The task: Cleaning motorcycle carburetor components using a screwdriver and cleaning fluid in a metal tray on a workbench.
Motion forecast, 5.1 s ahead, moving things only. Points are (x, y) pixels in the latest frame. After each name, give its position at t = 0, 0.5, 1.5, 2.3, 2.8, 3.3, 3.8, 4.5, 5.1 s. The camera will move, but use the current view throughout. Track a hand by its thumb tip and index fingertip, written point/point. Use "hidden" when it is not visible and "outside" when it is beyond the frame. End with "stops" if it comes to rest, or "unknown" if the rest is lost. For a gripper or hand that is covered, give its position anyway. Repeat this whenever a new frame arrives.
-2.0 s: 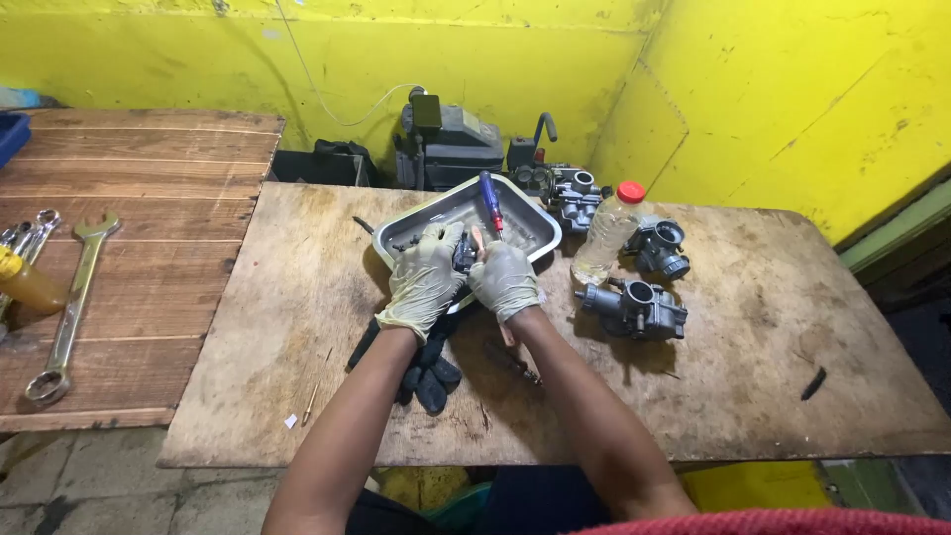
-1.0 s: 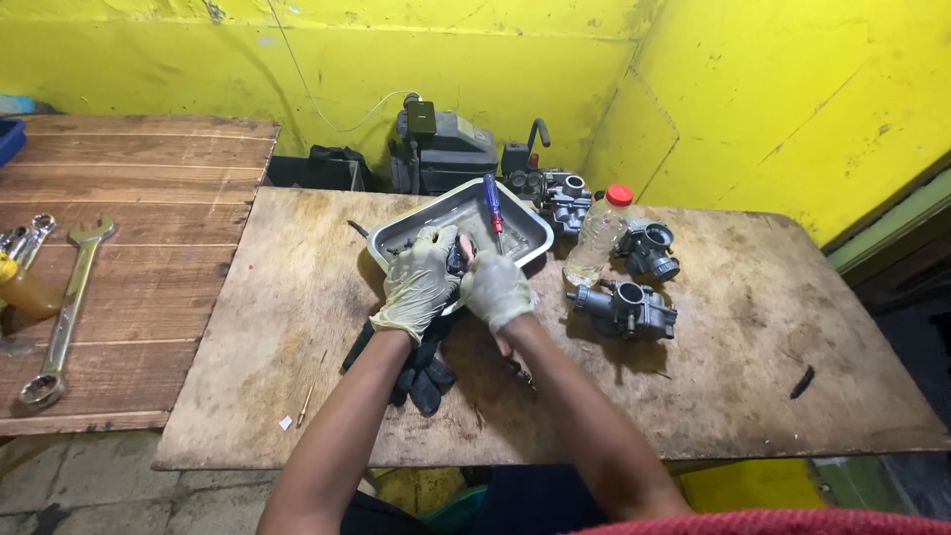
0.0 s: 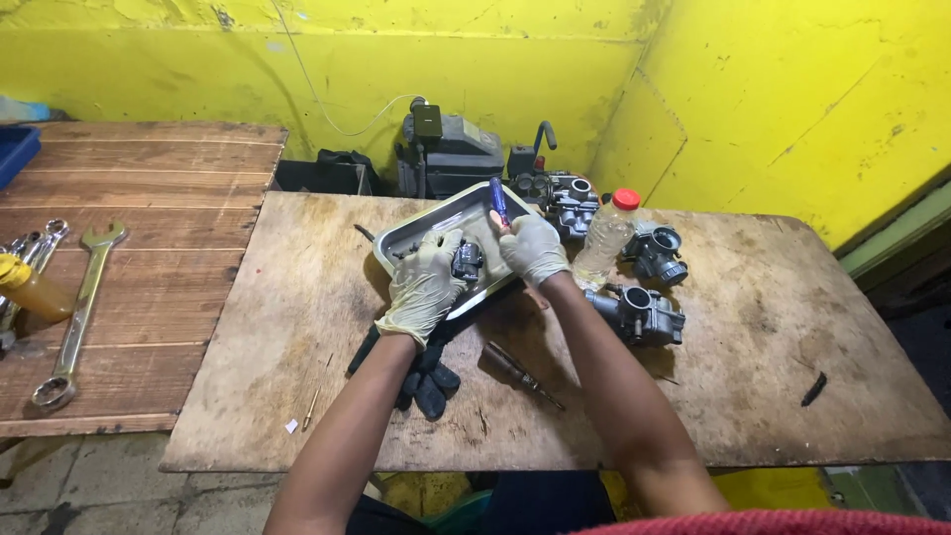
pale pink toothbrush: (519, 259) (516, 302) (481, 210) (471, 233) stops
screwdriver with blue and red handle: (502, 214) (502, 214) (502, 214) (505, 198) (515, 198) (516, 193) (514, 191) (507, 195) (508, 197)
left hand: (462, 267)/(458, 238) (475, 266)/(460, 224) (478, 248)/(458, 223) (474, 249)/(453, 219) (470, 261)/(455, 224) (465, 274)/(454, 235) (477, 253)/(457, 226) stops
right hand: (500, 237)/(502, 244) (492, 288)/(490, 300) (474, 203)/(474, 204) (495, 218)/(502, 226) (482, 213)/(486, 209) (482, 213)/(487, 208) (483, 210)/(490, 209) (475, 217)/(480, 214) (477, 216)/(479, 212)

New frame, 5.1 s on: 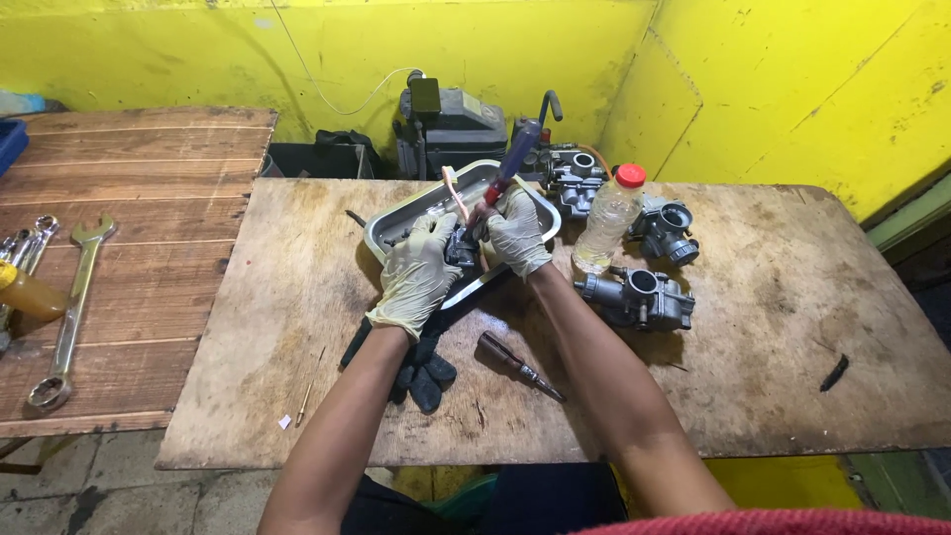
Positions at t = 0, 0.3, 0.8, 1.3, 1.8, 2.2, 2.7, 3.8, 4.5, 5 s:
screwdriver with blue and red handle: (501, 181) (522, 179) (525, 181) (519, 183) (521, 185) (519, 187) stops
left hand: (470, 240)/(446, 210) (468, 257)/(449, 220) (457, 269)/(449, 222) (460, 267)/(451, 223) (459, 271)/(450, 219) (468, 228)/(447, 217) (469, 255)/(445, 220) (464, 266)/(449, 220) (457, 276)/(450, 218) (467, 259)/(451, 215)

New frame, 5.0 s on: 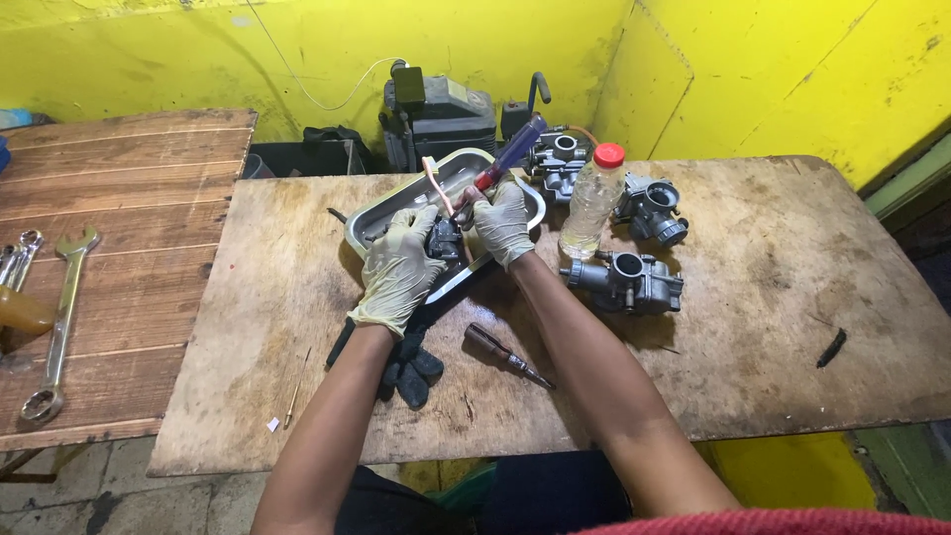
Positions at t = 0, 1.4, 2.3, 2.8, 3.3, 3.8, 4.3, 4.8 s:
screwdriver with blue and red handle: (493, 171) (480, 164) (480, 160) (473, 167) (470, 172) (474, 172) (490, 185) (487, 195)
left hand: (452, 249)/(433, 205) (454, 250)/(431, 208) (454, 241)/(432, 201) (448, 236)/(428, 200) (447, 247)/(432, 205) (455, 224)/(430, 199) (448, 247)/(435, 206) (452, 226)/(428, 203)
right hand: (464, 183)/(469, 180) (447, 186)/(457, 183) (447, 178)/(455, 179) (442, 190)/(451, 188) (438, 192)/(444, 188) (447, 196)/(451, 193) (456, 202)/(462, 198) (451, 205)/(466, 200)

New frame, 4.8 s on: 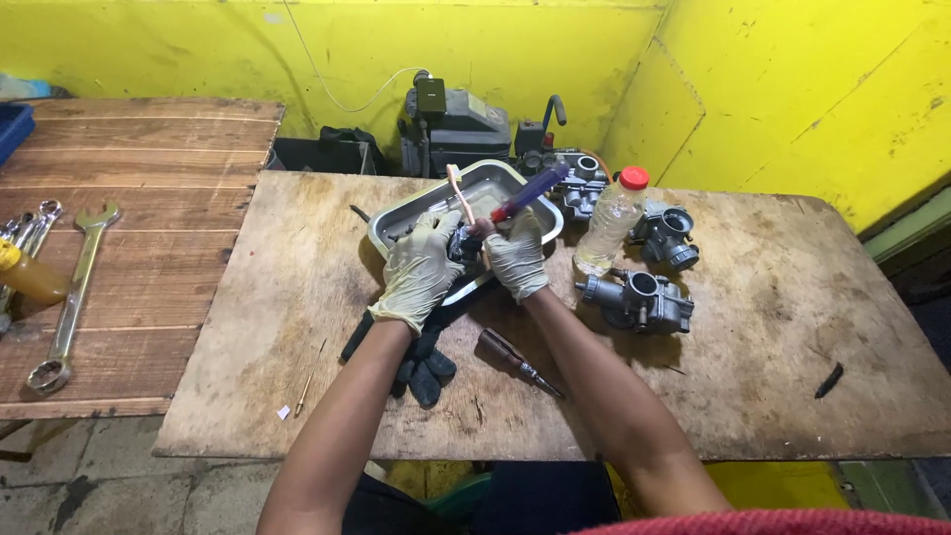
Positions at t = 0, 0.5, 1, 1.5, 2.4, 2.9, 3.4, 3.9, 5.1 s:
screwdriver with blue and red handle: (511, 207) (504, 204) (493, 199) (495, 204) (530, 197) (496, 259) (479, 293) (513, 239) (512, 228)
left hand: (477, 233)/(454, 209) (471, 246)/(451, 214) (461, 248)/(446, 205) (463, 239)/(443, 207) (465, 260)/(449, 205) (451, 249)/(431, 220) (455, 240)/(427, 228) (459, 232)/(433, 231) (446, 258)/(440, 223)
right hand: (475, 213)/(490, 210) (468, 217)/(483, 213) (456, 211)/(464, 201) (453, 213)/(463, 212) (490, 198)/(498, 202) (476, 251)/(474, 242) (470, 296)/(457, 266) (466, 242)/(469, 239) (465, 237)/(468, 235)

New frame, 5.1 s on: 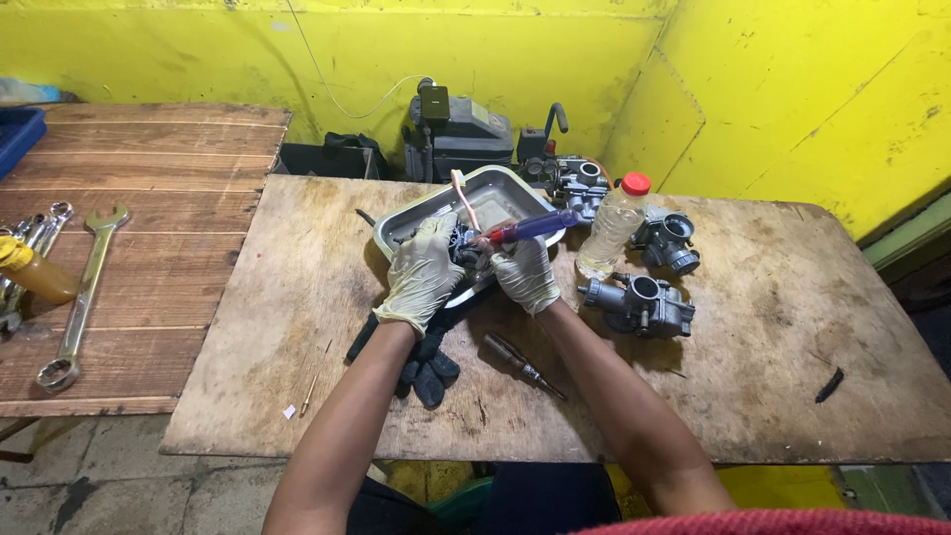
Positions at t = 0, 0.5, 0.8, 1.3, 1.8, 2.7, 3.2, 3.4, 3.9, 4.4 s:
screwdriver with blue and red handle: (516, 232) (514, 229) (516, 227) (508, 222) (491, 219) (506, 219) (504, 221) (505, 219) (502, 222) (528, 216)
right hand: (469, 240)/(473, 238) (474, 237)/(479, 232) (481, 234)/(484, 235) (460, 235)/(470, 236) (468, 233)/(473, 232) (464, 230)/(479, 239) (464, 228)/(486, 238) (465, 231)/(475, 235) (472, 237)/(480, 237) (506, 213)/(507, 219)

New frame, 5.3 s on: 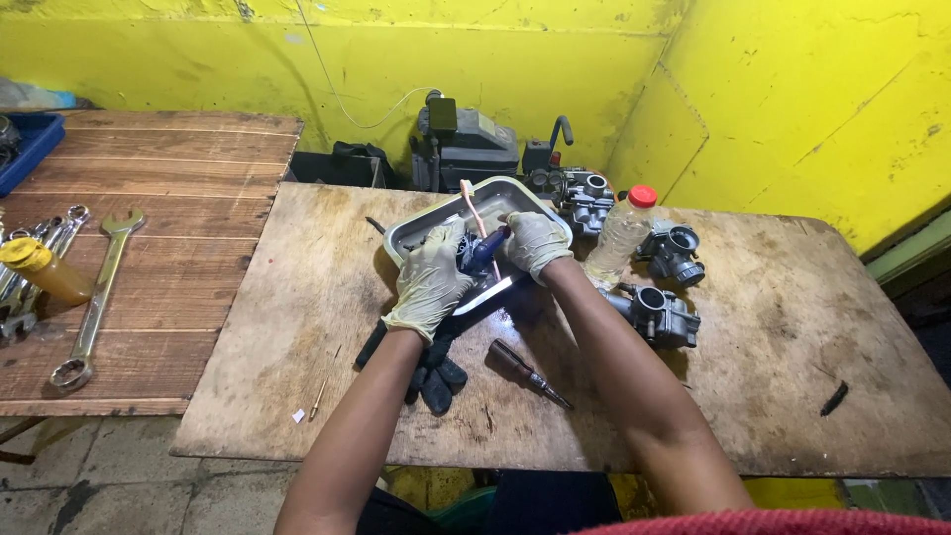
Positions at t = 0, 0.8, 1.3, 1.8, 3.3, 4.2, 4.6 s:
screwdriver with blue and red handle: (502, 233) (521, 233) (508, 266) (496, 277) (498, 266) (507, 271) (502, 278)
left hand: (479, 250)/(457, 224) (476, 269)/(457, 231) (474, 269)/(464, 215) (460, 264)/(457, 232) (467, 259)/(457, 222) (476, 252)/(457, 224) (475, 266)/(458, 230)
right hand: (511, 230)/(506, 230) (501, 230)/(503, 219) (492, 261)/(483, 249) (480, 270)/(474, 252) (483, 259)/(477, 247) (489, 262)/(485, 251) (483, 267)/(479, 256)

